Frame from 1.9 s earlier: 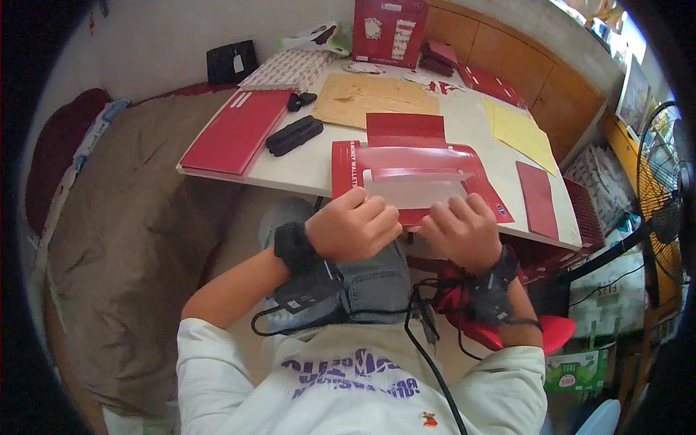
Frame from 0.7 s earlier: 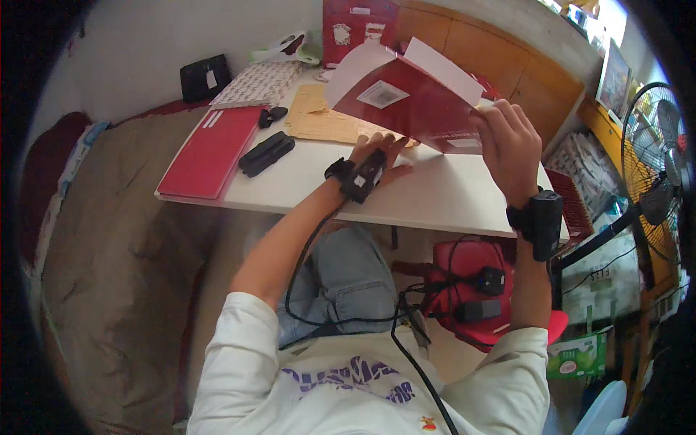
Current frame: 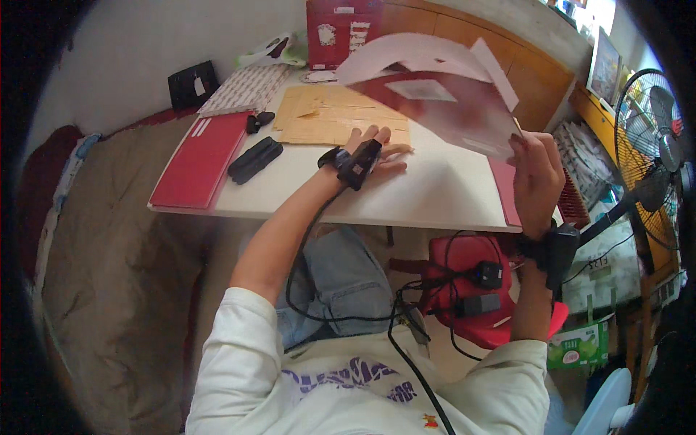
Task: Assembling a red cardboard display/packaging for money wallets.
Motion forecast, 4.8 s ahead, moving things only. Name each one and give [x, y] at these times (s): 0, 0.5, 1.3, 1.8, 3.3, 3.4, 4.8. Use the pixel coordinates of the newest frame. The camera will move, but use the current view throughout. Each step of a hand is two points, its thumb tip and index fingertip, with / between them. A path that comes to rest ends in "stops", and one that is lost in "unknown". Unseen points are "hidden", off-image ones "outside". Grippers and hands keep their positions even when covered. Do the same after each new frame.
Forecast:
red cardboard money wallet packaging: [440, 96] [473, 90] [488, 95] [493, 89] [507, 101] [507, 101] [511, 111]
left hand: [401, 173]/[402, 145] [409, 149]/[407, 139] [387, 141]/[396, 136] [384, 147]/[393, 141] [385, 148]/[387, 141] [384, 148]/[385, 141] [391, 132]/[384, 133]
right hand: [512, 143]/[517, 136] [535, 147]/[536, 141] [544, 154]/[543, 147] [545, 153]/[548, 156] [554, 164]/[556, 167] [554, 164]/[556, 166] [557, 171]/[559, 172]

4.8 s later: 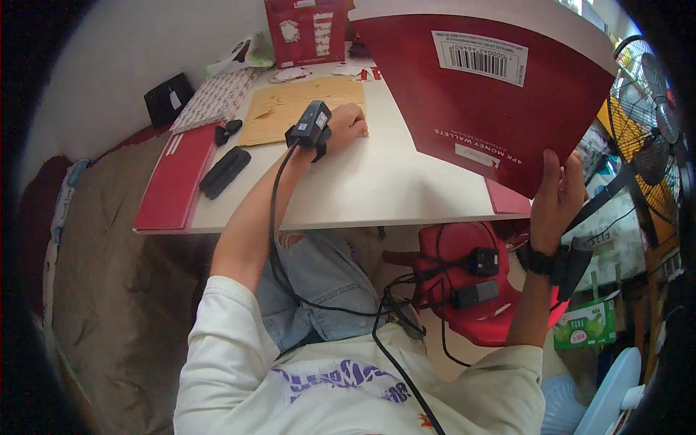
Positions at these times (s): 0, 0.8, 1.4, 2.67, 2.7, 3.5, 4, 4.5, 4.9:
red cardboard money wallet packaging: [486, 87] [484, 86] [443, 92] [440, 266] [435, 264] [292, 225] [296, 214] [296, 212] [302, 213]
left hand: [363, 123]/[356, 125] [362, 131]/[358, 128] [313, 139]/[314, 116] [304, 307]/[325, 284] [311, 319]/[331, 295] [331, 285]/[334, 250] [356, 269]/[355, 232] [359, 262]/[358, 239] [355, 264]/[355, 238]
right hand: [545, 151]/[548, 152] [542, 150]/[544, 155] [522, 174]/[524, 160] [478, 236]/[497, 202] [467, 219]/[485, 181] [404, 279]/[414, 228] [386, 262]/[376, 228] [386, 254]/[377, 237] [382, 253]/[374, 235]

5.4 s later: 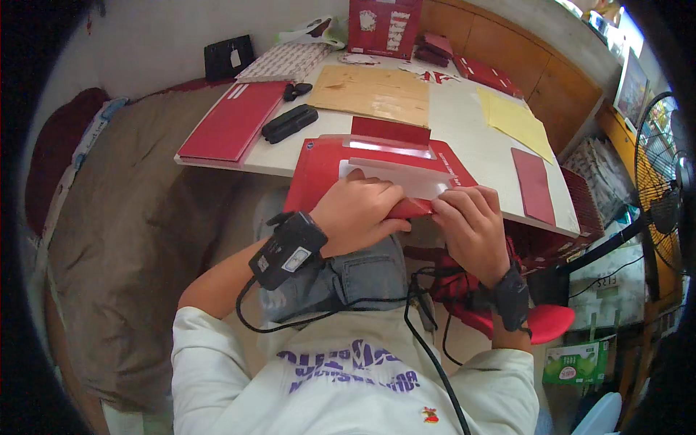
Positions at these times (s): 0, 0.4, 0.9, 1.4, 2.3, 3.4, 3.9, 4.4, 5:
red cardboard money wallet packaging: [381, 169] [398, 169] [403, 169] [413, 172] [418, 181] [412, 178] [401, 177] [386, 175] [373, 168]
left hand: [398, 229]/[401, 196] [396, 224]/[404, 193] [390, 225]/[398, 199] [383, 231]/[403, 201] [371, 221]/[372, 210] [376, 224]/[378, 216] [385, 230]/[387, 220] [383, 229]/[387, 222] [395, 232]/[399, 225]
right hand: [436, 219]/[435, 204] [441, 219]/[436, 204] [429, 221]/[425, 207] [423, 223]/[418, 205] [420, 229]/[414, 212] [415, 225]/[416, 213] [420, 229]/[421, 217] [425, 231]/[425, 220] [425, 233]/[421, 220]

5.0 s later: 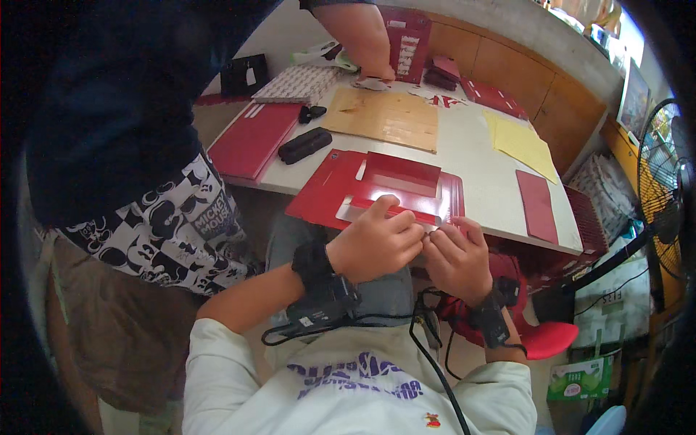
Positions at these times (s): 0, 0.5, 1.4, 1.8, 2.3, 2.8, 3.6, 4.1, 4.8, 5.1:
red cardboard money wallet packaging: [383, 190] [400, 195] [400, 190] [402, 195] [414, 195] [415, 194] [416, 191] [413, 193] [434, 169] [465, 163]
left hand: [401, 250]/[405, 244] [391, 242]/[394, 235] [400, 235]/[401, 229] [393, 244]/[393, 235] [377, 235]/[387, 222] [371, 226]/[385, 210] [384, 231]/[394, 223] [392, 231]/[396, 224] [369, 180]/[369, 164] [367, 194]/[375, 172]
right hand: [430, 251]/[427, 239] [446, 253]/[442, 238] [450, 239]/[450, 224] [438, 249]/[434, 232] [424, 243]/[418, 227] [438, 240]/[428, 221] [445, 233]/[433, 213] [438, 240]/[428, 225] [484, 212]/[528, 181] [524, 190]/[561, 172]

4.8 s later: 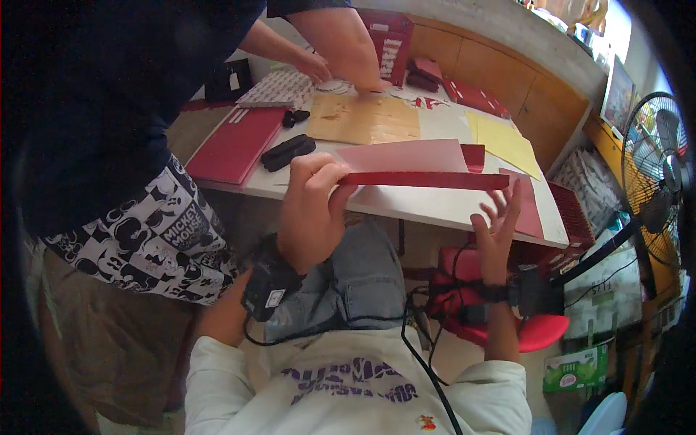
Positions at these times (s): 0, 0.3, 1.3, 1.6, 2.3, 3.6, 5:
red cardboard money wallet packaging: [419, 169] [452, 161] [410, 228] [412, 232] [413, 200] [389, 219] [395, 228]
left hand: [350, 183]/[349, 166] [348, 198]/[355, 173] [338, 216]/[326, 160] [340, 214]/[337, 169] [372, 176]/[372, 134] [369, 193]/[376, 159] [309, 173]/[315, 167]
right hand: [472, 212]/[517, 178] [513, 188]/[551, 167] [490, 212]/[515, 171] [489, 214]/[515, 170] [489, 210]/[516, 174] [446, 217]/[459, 191] [465, 216]/[477, 198]

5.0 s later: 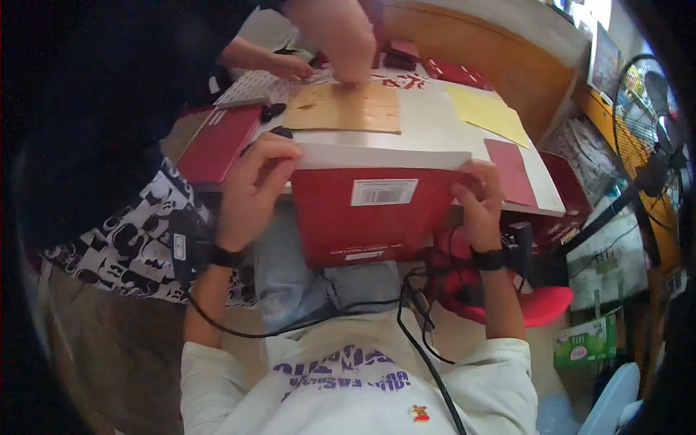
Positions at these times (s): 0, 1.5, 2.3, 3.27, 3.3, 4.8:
red cardboard money wallet packaging: [377, 207] [357, 194] [354, 201] [402, 237] [405, 239] [412, 194]
left hand: [286, 162]/[291, 156] [332, 151]/[338, 136] [367, 164]/[374, 153] [365, 262]/[376, 233] [369, 269]/[379, 238] [371, 204]/[403, 175]
right hand: [450, 189]/[460, 169] [397, 151]/[419, 131] [386, 161]/[384, 153] [430, 252]/[437, 232] [433, 254]/[438, 235] [418, 197]/[424, 175]

